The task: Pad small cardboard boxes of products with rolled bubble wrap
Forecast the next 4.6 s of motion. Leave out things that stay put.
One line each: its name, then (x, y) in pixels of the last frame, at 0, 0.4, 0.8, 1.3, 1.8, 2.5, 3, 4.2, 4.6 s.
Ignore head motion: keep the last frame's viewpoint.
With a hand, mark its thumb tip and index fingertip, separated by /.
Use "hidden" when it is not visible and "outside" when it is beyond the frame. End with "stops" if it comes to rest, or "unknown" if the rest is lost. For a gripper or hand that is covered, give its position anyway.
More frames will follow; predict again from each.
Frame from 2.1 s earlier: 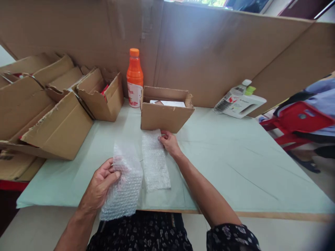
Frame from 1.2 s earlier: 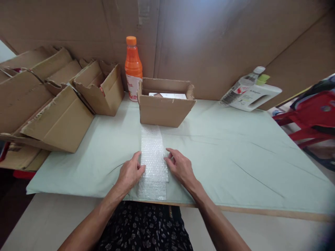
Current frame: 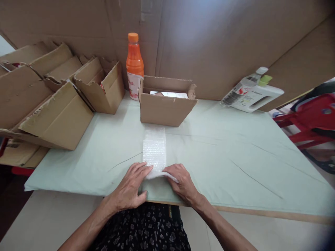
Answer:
bubble wrap sheet: (155, 160) (154, 161) (154, 158) (152, 159) (156, 167) (149, 172) (171, 114) (148, 95) (146, 99)
bubble wrap sheet: (155, 150) (156, 152) (155, 150) (153, 154) (156, 167) (149, 172) (171, 114) (148, 95) (146, 99)
left hand: (142, 188)/(153, 168) (143, 167)/(144, 156) (144, 174)/(148, 160) (143, 166)/(145, 155) (145, 164)/(147, 154) (146, 172)/(141, 154) (143, 117)/(143, 96) (146, 108)/(140, 100) (148, 110)/(143, 103)
right hand: (167, 173)/(161, 173) (173, 174)/(171, 163) (161, 172)/(154, 167) (156, 176)/(151, 169) (157, 178)/(155, 168) (153, 181)/(148, 167) (179, 116)/(174, 110) (184, 84)/(178, 85) (183, 115)/(186, 110)

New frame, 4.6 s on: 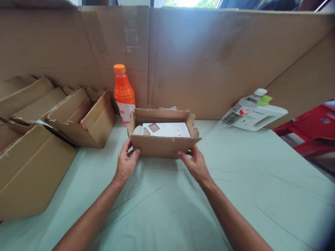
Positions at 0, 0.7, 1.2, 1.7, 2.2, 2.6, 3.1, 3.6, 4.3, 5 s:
open cardboard box with white product: (162, 136) (117, 156) (69, 177) (48, 166) (44, 168) stops
bubble wrap sheet: (138, 130) (100, 138) (63, 145) (63, 132) (60, 133) stops
bubble wrap sheet: (138, 130) (100, 138) (63, 145) (63, 132) (60, 133) stops
right hand: (182, 151)/(185, 142) (124, 241)/(117, 220) (101, 210)/(99, 191) (88, 216)/(80, 197) (85, 215)/(76, 202) (86, 226)/(77, 219) (62, 123)/(63, 123) (54, 120)/(59, 122) (67, 128)/(70, 132) (74, 134)/(74, 140)

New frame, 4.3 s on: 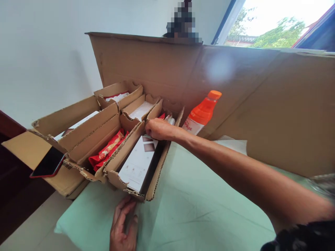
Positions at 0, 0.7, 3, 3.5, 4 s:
bubble wrap sheet: hidden hidden (200, 118) (218, 126) (217, 135)
left hand: (133, 213)/(134, 204) (134, 213)/(137, 205) (129, 143)/(126, 146) (211, 98)/(210, 90) unknown
right hand: (153, 133)/(149, 136) (156, 139)/(151, 144) (199, 116)/(202, 114) (222, 122)/(212, 116) (225, 138)/(221, 134)

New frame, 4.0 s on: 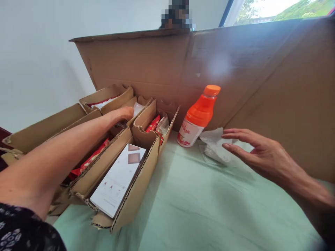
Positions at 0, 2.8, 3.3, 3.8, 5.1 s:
rolled bubble wrap: hidden hidden hidden (301, 130) (226, 154)
right hand: (224, 143)/(220, 137) (230, 152)/(231, 143) (261, 180)/(256, 173) (255, 204)/(262, 188) (186, 145)/(179, 134)

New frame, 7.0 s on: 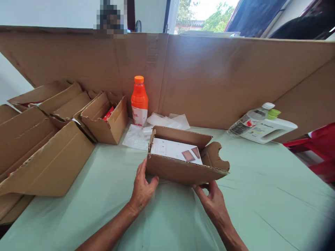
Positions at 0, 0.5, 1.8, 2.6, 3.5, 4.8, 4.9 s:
open cardboard box with white product: (182, 159) (169, 152) stops
bubble wrap sheet: hidden hidden (214, 162) (163, 228) (163, 219) (156, 206) (157, 206)
left hand: (154, 176)/(148, 161) (142, 181)/(136, 171) (142, 181)/(134, 166) (138, 201)/(139, 184) (153, 225)/(159, 218) (144, 246)/(149, 231) outside/(152, 243)
right hand: (195, 185)/(198, 182) (177, 128)/(171, 128) (204, 171)/(205, 162) (186, 234)/(183, 212) (172, 189)/(172, 180) (167, 219)/(169, 204) (171, 227)/(174, 209)

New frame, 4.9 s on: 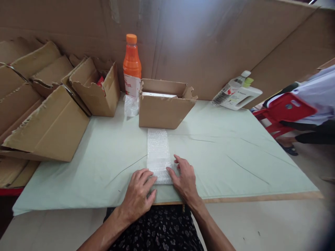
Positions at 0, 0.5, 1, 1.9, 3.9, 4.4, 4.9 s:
open cardboard box with white product: (165, 105) (165, 105) (165, 105) (165, 105) (165, 105) (163, 120) (164, 139)
bubble wrap sheet: (159, 158) (160, 162) (159, 166) (153, 164) (183, 112) (182, 115) (188, 146)
left hand: (152, 187)/(158, 178) (152, 180)/(156, 176) (151, 183)/(156, 175) (145, 169)/(143, 158) (153, 133)/(162, 115) (149, 136)/(142, 127) (144, 150)/(135, 141)
right hand: (171, 168)/(172, 157) (172, 182)/(167, 176) (169, 181)/(164, 176) (161, 174)/(156, 165) (188, 106)/(187, 112) (181, 133)/(182, 128) (184, 168)/(191, 151)

